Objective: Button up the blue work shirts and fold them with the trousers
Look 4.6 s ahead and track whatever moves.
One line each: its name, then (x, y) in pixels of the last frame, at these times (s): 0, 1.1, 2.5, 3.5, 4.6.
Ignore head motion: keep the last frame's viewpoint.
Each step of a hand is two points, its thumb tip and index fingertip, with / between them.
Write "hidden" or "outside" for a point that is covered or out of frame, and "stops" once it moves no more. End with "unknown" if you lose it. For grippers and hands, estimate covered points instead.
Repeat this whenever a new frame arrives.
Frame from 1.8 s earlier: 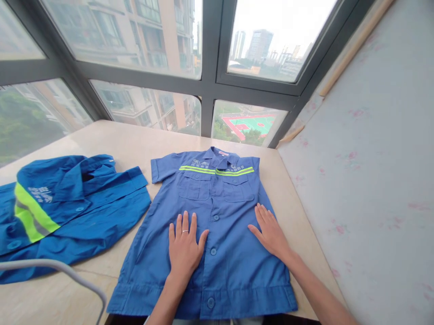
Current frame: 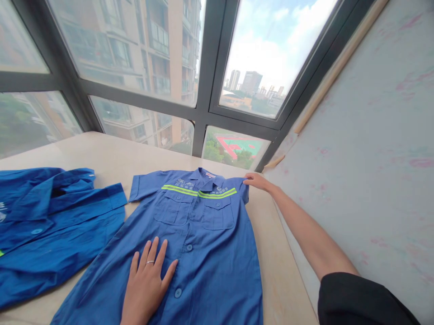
blue short-sleeved work shirt with thin reflective stripes: (189, 247) (188, 248) (186, 270) (191, 252) (188, 249)
left hand: (173, 264)/(165, 242) (172, 265)/(166, 243) (180, 267)/(183, 253) (193, 223)/(198, 221) (198, 217)/(198, 215)
right hand: (244, 183)/(244, 184) (247, 188)/(254, 186) (210, 231)/(204, 226) (202, 222)/(200, 223) (201, 221)/(196, 222)

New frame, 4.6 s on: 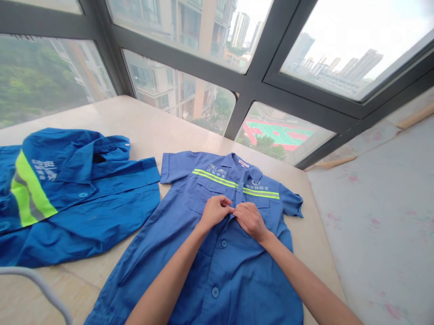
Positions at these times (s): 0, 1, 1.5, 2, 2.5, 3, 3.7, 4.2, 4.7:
left hand: (232, 210)/(232, 206) (231, 213)/(232, 208) (227, 215)/(233, 211) (226, 216)/(233, 211) (230, 214)/(233, 210) (228, 215)/(232, 206) (230, 211)/(229, 208) (232, 209)/(227, 204) (233, 207)/(229, 205)
right hand: (237, 215)/(231, 215) (234, 213)/(230, 209) (233, 212)/(230, 211) (235, 209)/(231, 210) (235, 208)/(234, 201) (234, 208)/(234, 202) (237, 208)/(234, 203) (234, 212)/(233, 215) (232, 211)/(233, 215)

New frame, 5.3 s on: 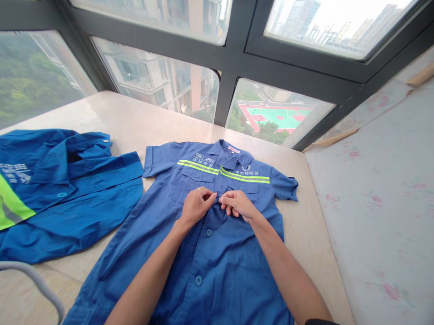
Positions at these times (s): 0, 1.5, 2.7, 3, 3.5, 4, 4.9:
left hand: (215, 194)/(213, 199) (214, 195)/(214, 190) (222, 195)/(214, 191) (215, 176)/(219, 172) (210, 171)/(214, 166) (218, 181)/(222, 174) (217, 180)/(221, 179)
right hand: (219, 201)/(221, 204) (219, 195)/(222, 200) (233, 216)/(234, 199) (228, 204)/(230, 190) (222, 174)/(212, 168) (230, 174)/(225, 176) (229, 177)/(222, 178)

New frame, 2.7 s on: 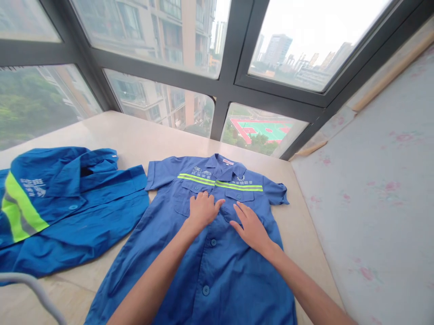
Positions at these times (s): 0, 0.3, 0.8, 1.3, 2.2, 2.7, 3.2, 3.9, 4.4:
blue short-sleeved work shirt with thin reflective stripes: (213, 243) (212, 243) (212, 239) (213, 235) (214, 234) stops
left hand: (222, 201)/(214, 199) (215, 185)/(217, 181) (210, 181)/(212, 176) (217, 189)/(221, 183) (216, 188)/(219, 188) (222, 183)/(220, 182) (222, 181)/(219, 182) (223, 187)/(222, 185) (218, 187)/(219, 181)
right hand: (232, 220)/(232, 205) (227, 209)/(228, 197) (221, 182)/(212, 178) (228, 183)/(223, 185) (227, 185)/(220, 186) (226, 184)/(222, 186) (225, 185)/(221, 185) stops

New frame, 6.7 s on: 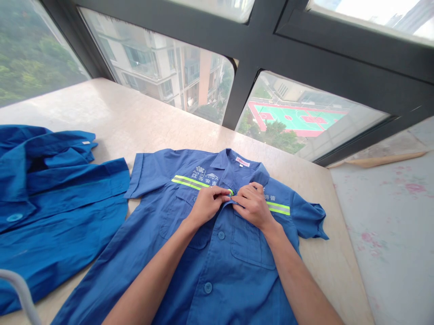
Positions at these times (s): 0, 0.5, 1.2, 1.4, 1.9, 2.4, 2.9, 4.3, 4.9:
left hand: (227, 197)/(233, 194) (236, 204)/(235, 200) (225, 199)/(235, 199) (225, 198)/(236, 196) (225, 197)/(235, 195) (225, 198)/(234, 196) (229, 200)/(234, 198) (222, 189)/(221, 197) (223, 189)/(223, 197)
right hand: (233, 199)/(233, 203) (232, 199)/(230, 200) (230, 200)/(227, 197) (230, 200)/(227, 196) (232, 199)/(227, 196) (233, 199)/(227, 197) (234, 197)/(227, 196) (228, 198)/(225, 198) (225, 196)/(224, 198)

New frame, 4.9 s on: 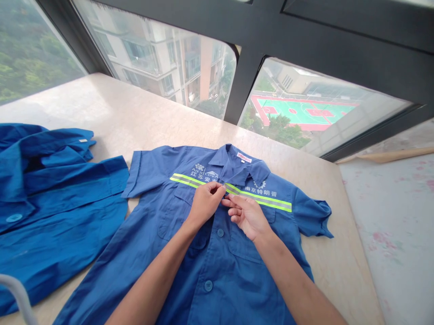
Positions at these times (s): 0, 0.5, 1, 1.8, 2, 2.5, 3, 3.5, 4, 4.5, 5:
blue short-sleeved work shirt with thin reflective stripes: (211, 272) (211, 272) (211, 272) (212, 270) (212, 268) (212, 267) (211, 264) (210, 259) (211, 260) (212, 254) (213, 253)
left hand: (225, 187)/(225, 196) (229, 188)/(226, 194) (227, 185)/(225, 191) (224, 189)/(228, 179) (225, 188)/(228, 178) (224, 187)/(226, 178) (227, 152)/(225, 147) (217, 138)/(216, 140) (223, 136)/(224, 144) (223, 134)/(217, 142) (255, 152)/(249, 150)
right hand: (228, 195)/(226, 197) (227, 195)/(227, 196) (227, 195)/(227, 198) (236, 191)/(241, 177) (237, 190)/(241, 177) (255, 184)/(258, 174) (258, 157)/(259, 161) (262, 151)/(259, 150) (265, 150)/(265, 162) (257, 157)/(255, 155) (267, 169)/(267, 165)

